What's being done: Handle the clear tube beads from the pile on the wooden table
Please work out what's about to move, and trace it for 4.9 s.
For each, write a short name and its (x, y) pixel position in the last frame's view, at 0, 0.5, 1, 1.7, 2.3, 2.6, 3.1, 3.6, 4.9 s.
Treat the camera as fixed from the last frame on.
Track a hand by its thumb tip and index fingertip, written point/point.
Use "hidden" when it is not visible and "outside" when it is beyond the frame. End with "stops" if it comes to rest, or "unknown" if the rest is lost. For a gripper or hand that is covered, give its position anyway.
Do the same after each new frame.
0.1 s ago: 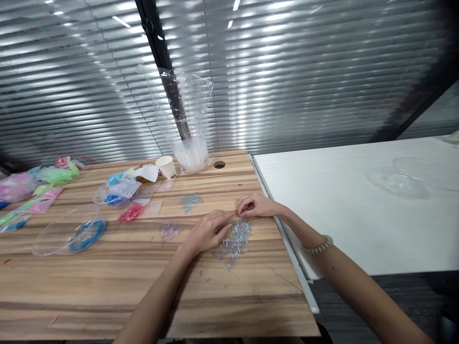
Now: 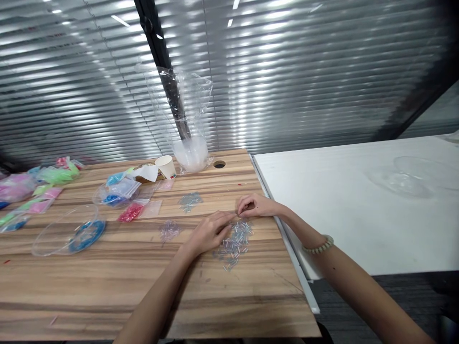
left hand: (230, 226)/(240, 218) (228, 221)/(234, 215) (222, 223)/(224, 211) (222, 217)/(229, 214) (220, 220)/(224, 216) (222, 222)/(225, 217) (232, 221)/(233, 207) (233, 221)/(234, 211) (230, 218)/(234, 220)
right hand: (241, 217)/(240, 218) (240, 216)/(239, 217) (237, 222)/(234, 221) (231, 217)/(231, 218) (237, 220)/(235, 219) (238, 221)/(237, 221) (233, 212)/(230, 214) (234, 215)/(232, 217) (237, 213)/(237, 217)

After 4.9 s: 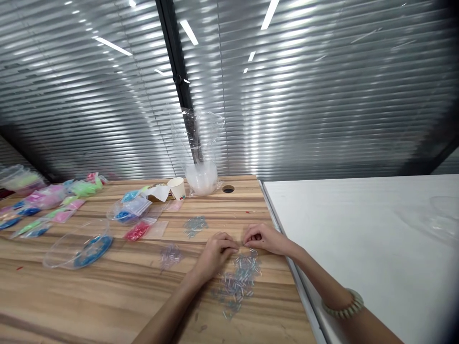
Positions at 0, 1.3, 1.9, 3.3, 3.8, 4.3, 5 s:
left hand: (236, 249)/(241, 252) (176, 259)/(181, 262) (220, 240)/(226, 240) (232, 258)/(234, 257) (229, 232)/(229, 233) (220, 229)/(217, 224) (224, 231)/(220, 224)
right hand: (244, 244)/(244, 249) (244, 244)/(245, 249) (245, 244)/(247, 248) (236, 229)/(234, 231) (246, 213)/(242, 217) (261, 211)/(253, 207) (258, 218)/(252, 219)

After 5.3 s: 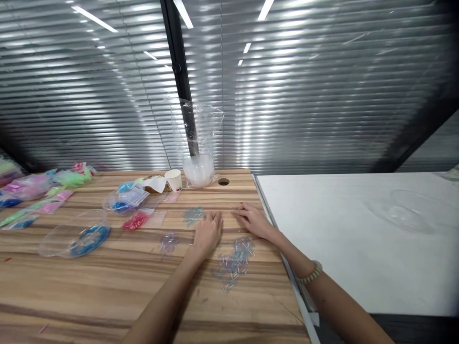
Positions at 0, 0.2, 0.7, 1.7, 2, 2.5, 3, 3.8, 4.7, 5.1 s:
left hand: (222, 220)/(220, 213) (221, 220)/(218, 214) (221, 220)/(219, 218) (209, 207)/(210, 209) (172, 197)/(178, 199) (190, 209)/(197, 211) (196, 267)/(202, 249) (166, 273)/(164, 246) (193, 317)/(204, 275) (177, 273)/(186, 246)
right hand: (240, 214)/(233, 212) (247, 208)/(240, 205) (247, 210)/(241, 207) unknown

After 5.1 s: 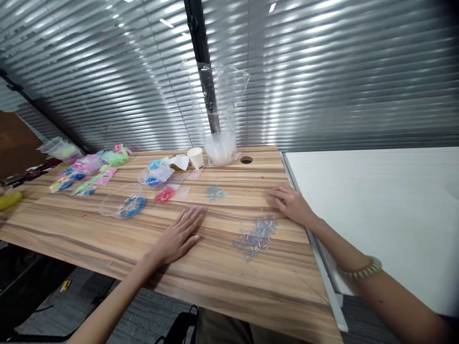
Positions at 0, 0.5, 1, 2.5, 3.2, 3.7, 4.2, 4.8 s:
left hand: (201, 239)/(208, 217) (231, 271)/(240, 241) (233, 266)/(245, 240) (229, 255)/(235, 225) (208, 228)/(214, 209) (242, 241)/(253, 221) (227, 216)/(230, 199) (238, 271)/(251, 247)

